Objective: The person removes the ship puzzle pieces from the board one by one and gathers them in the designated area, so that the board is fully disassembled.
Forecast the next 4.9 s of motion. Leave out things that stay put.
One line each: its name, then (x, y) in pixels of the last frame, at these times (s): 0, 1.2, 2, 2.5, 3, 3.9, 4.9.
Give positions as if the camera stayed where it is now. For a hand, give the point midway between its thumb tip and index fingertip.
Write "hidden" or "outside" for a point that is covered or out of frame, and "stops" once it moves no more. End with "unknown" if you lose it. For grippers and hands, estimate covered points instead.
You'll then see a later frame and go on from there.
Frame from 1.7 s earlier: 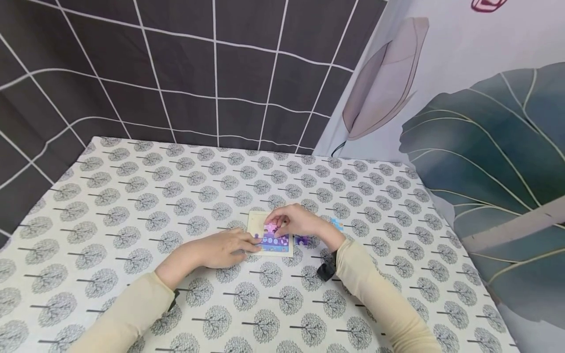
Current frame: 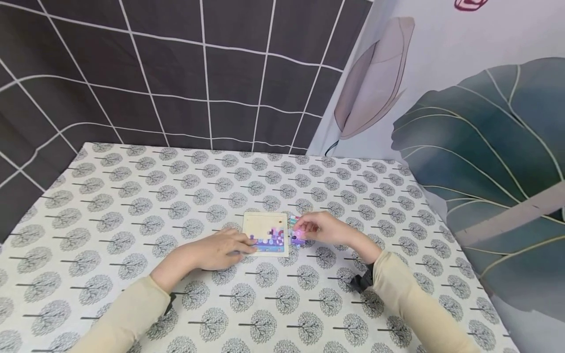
pink puzzle piece: (298, 234) (316, 238) stops
right hand: (301, 235) (320, 239) (320, 239) (321, 238) (325, 227) (293, 224) (280, 236)

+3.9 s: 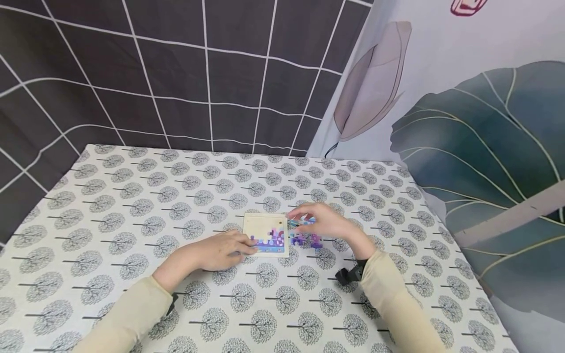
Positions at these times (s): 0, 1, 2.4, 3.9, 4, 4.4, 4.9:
purple and white puzzle piece: (277, 236) (276, 236) (276, 235) (301, 232) (304, 233) (313, 235) (328, 239)
right hand: (293, 225) (280, 236) (280, 236) (307, 232) (311, 233) (318, 236) (331, 241)

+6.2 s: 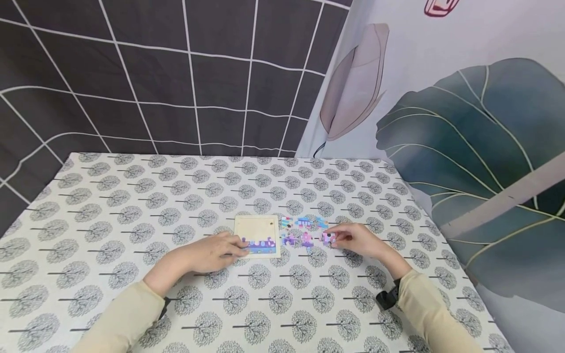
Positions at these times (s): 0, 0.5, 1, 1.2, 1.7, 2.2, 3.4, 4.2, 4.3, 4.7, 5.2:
right hand: (333, 241) (333, 241) (333, 242) (332, 243) (333, 241) (330, 234) (272, 234) (250, 243) (249, 244) stops

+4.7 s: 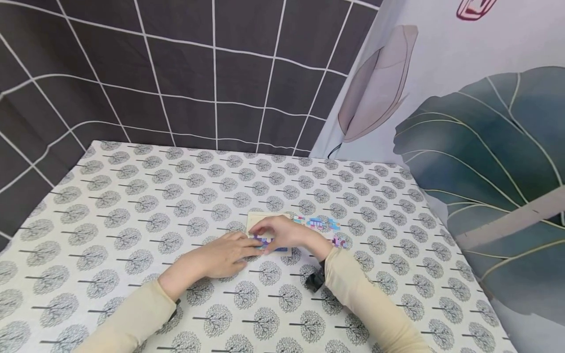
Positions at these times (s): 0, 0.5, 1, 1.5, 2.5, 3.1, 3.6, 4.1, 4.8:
blue corner puzzle piece: (259, 241) (260, 240) (260, 240) (261, 239) (257, 241) (257, 240) (261, 241) (269, 243) (290, 248)
right hand: (260, 244) (259, 243) (260, 246) (260, 246) (259, 245) (260, 241) (264, 237) (273, 237) (294, 243)

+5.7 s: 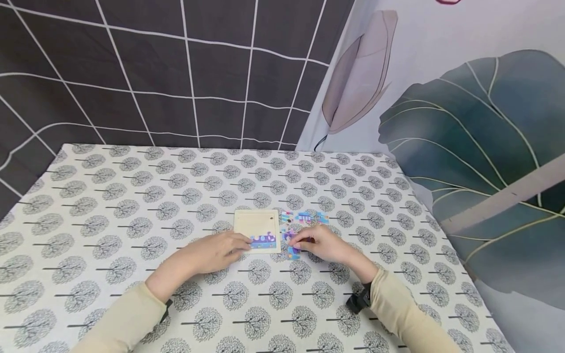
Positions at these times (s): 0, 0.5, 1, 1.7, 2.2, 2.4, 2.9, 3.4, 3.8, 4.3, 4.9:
right hand: (295, 248) (294, 247) (296, 248) (297, 248) (296, 248) (296, 248) (296, 247) (291, 246) (286, 243) (269, 240) (260, 243)

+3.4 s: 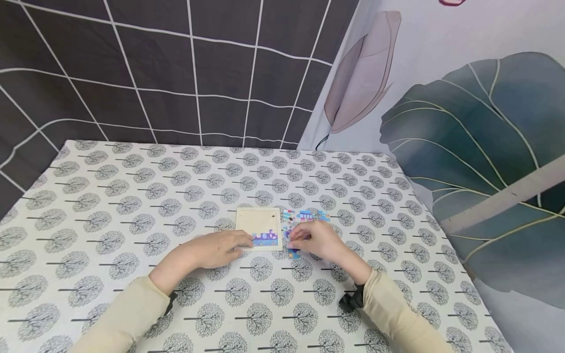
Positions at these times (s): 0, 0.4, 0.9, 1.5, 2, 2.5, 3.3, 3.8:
right hand: (292, 244) (288, 241) (271, 237) (262, 240) (262, 243) (263, 242) (264, 240) (266, 237)

